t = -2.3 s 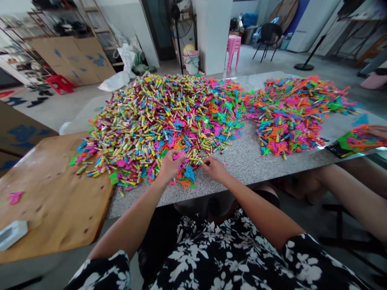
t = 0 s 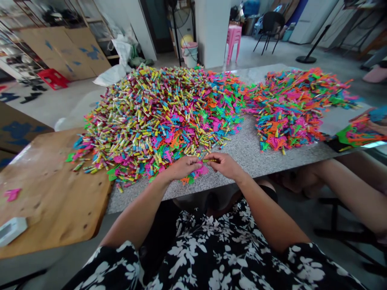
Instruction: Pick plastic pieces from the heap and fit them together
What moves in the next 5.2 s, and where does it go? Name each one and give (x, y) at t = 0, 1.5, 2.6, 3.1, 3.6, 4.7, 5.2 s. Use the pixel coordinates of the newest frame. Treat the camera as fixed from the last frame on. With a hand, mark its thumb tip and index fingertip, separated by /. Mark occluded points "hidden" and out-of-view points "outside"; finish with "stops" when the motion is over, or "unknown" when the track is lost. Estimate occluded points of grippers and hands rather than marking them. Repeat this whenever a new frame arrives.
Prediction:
blue plastic toy gun: hidden (190, 165) (201, 163) (201, 156) (194, 150) (202, 156) hidden
small foil-wrapped tube: hidden (203, 159) (212, 151) (206, 157) (204, 158) (210, 166) hidden
left hand: (204, 165)/(197, 171) (185, 162)/(184, 162) (196, 163)/(198, 155) (200, 161)/(200, 159) (197, 156)/(192, 155) (204, 159)/(202, 159) (199, 160)/(194, 153)
right hand: (207, 163)/(204, 160) (203, 161)/(203, 160) (214, 147)/(214, 148) (203, 158)/(203, 158) (204, 157)/(203, 158) (208, 161)/(209, 167) (217, 146)/(215, 145)

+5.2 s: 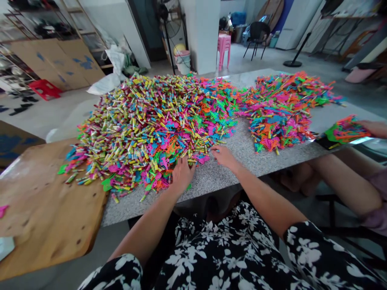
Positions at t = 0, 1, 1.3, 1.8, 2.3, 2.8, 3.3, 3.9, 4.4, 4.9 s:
pink plastic toy gun: hidden hidden (185, 155) (190, 155) (195, 155) (205, 159) hidden hidden hidden hidden
small yellow foil tube: hidden hidden (201, 155) (202, 159) (206, 154) (214, 157) hidden hidden hidden hidden
blue plastic toy gun: hidden hidden hidden hidden hidden hidden hidden (174, 149) (170, 143) (182, 145)
small foil-wrapped tube: hidden hidden hidden hidden hidden hidden hidden hidden (205, 147) (195, 145)
left hand: (195, 165)/(190, 158) (189, 163)/(187, 162) (184, 158)/(181, 160) (190, 158)/(187, 157) (195, 158)/(193, 158) (201, 163)/(198, 161) (181, 157)/(184, 153) (180, 155)/(180, 151) (173, 143)/(169, 144) (182, 144)/(179, 144)
right hand: (213, 150)/(211, 149) (198, 159)/(201, 159) (200, 160)/(202, 160) (198, 160)/(198, 160) (202, 156)/(203, 158) (214, 154)/(214, 156) (215, 148)/(215, 149) (214, 155)/(213, 151) (203, 151)/(203, 151) (193, 146)/(193, 145)

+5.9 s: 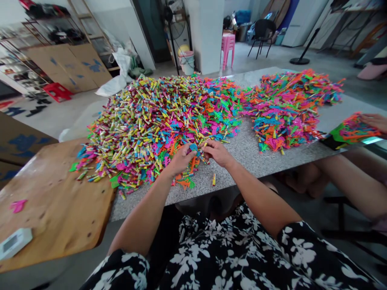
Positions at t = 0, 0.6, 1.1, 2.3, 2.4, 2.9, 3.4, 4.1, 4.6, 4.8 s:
blue plastic toy gun: (194, 148) (199, 150) (185, 146) hidden hidden hidden hidden hidden hidden hidden
small foil-wrapped tube: (204, 146) (208, 145) (192, 141) hidden hidden hidden hidden hidden hidden hidden
small yellow foil tube: (214, 180) (214, 180) (214, 180) (218, 169) (220, 165) (209, 165) (208, 158) (210, 162) (218, 166) hidden
orange plastic toy gun: hidden hidden hidden (214, 160) (218, 156) (202, 155) (202, 169) (202, 171) (208, 172) hidden
left hand: (197, 152)/(196, 151) (204, 154)/(202, 149) (194, 146)/(191, 149) (216, 115)/(214, 115) (216, 127)/(212, 128) (201, 152)/(199, 150) (206, 164)/(208, 149) (207, 167)/(208, 150) (207, 166)/(208, 155) (202, 163)/(205, 158)
right hand: (201, 149)/(200, 148) (203, 146)/(204, 147) (212, 177)/(217, 175) (217, 163)/(220, 167) (220, 159)/(222, 163) (211, 159)/(212, 162) (213, 159)/(210, 157) (216, 164)/(210, 161) (225, 166)/(218, 164) (261, 125)/(258, 124)

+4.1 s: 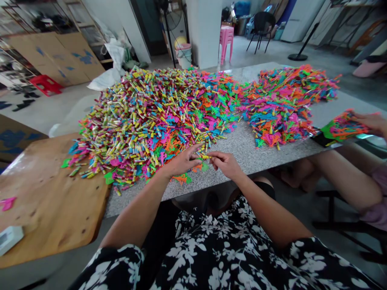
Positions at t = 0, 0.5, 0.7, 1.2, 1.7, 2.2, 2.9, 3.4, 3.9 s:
small yellow foil tube: (206, 157) (214, 162) hidden hidden hidden hidden hidden hidden hidden
left hand: (203, 163)/(204, 146) (203, 162)/(204, 151) (199, 159)/(201, 154) (199, 161)/(202, 159) stops
right hand: (212, 160)/(206, 157) (221, 162)/(215, 160) (258, 121)/(255, 120) (218, 136)/(220, 128) (207, 141)/(207, 134) (219, 115)/(225, 113) (193, 134)/(198, 129) (221, 107)/(228, 108) (221, 107)/(224, 114)

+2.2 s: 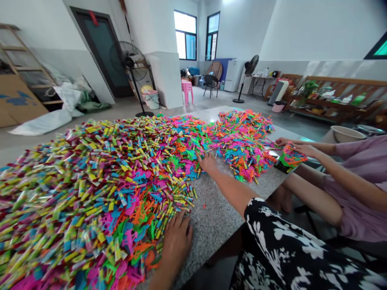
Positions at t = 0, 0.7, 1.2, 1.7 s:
right hand: (198, 157)/(203, 153) (173, 186)/(178, 177) (199, 149)/(204, 148) (199, 150)/(202, 155)

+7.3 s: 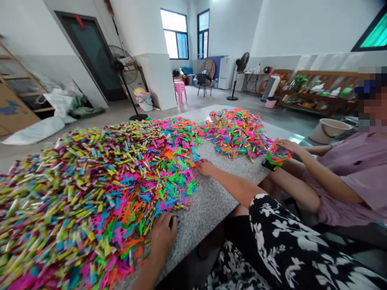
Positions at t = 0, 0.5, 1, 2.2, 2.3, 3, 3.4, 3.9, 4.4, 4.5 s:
green plastic toy gun: hidden hidden hidden (168, 276) (162, 271) (163, 241) (165, 242) (167, 244) (174, 247) (178, 250)
small blue and silver foil tube: hidden hidden hidden (178, 247) (176, 249) (181, 237) (182, 238) (184, 240) (187, 243) (191, 243)
left hand: (174, 218)/(176, 217) (170, 217)/(172, 215) (151, 236)/(153, 233) (165, 285)/(169, 263) (161, 273)/(164, 263) (168, 242)/(167, 243) (170, 243)/(170, 247) (173, 247)/(172, 251) (184, 252)/(181, 257) (187, 252)/(186, 256)
right hand: (199, 167)/(198, 163) (202, 196)/(196, 194) (175, 229)/(176, 219) (179, 250)/(182, 242) (178, 250)/(181, 243) (177, 242)/(176, 237) (180, 246)/(178, 241) (182, 248)/(181, 245) (186, 252)/(186, 247) (188, 253)/(188, 247)

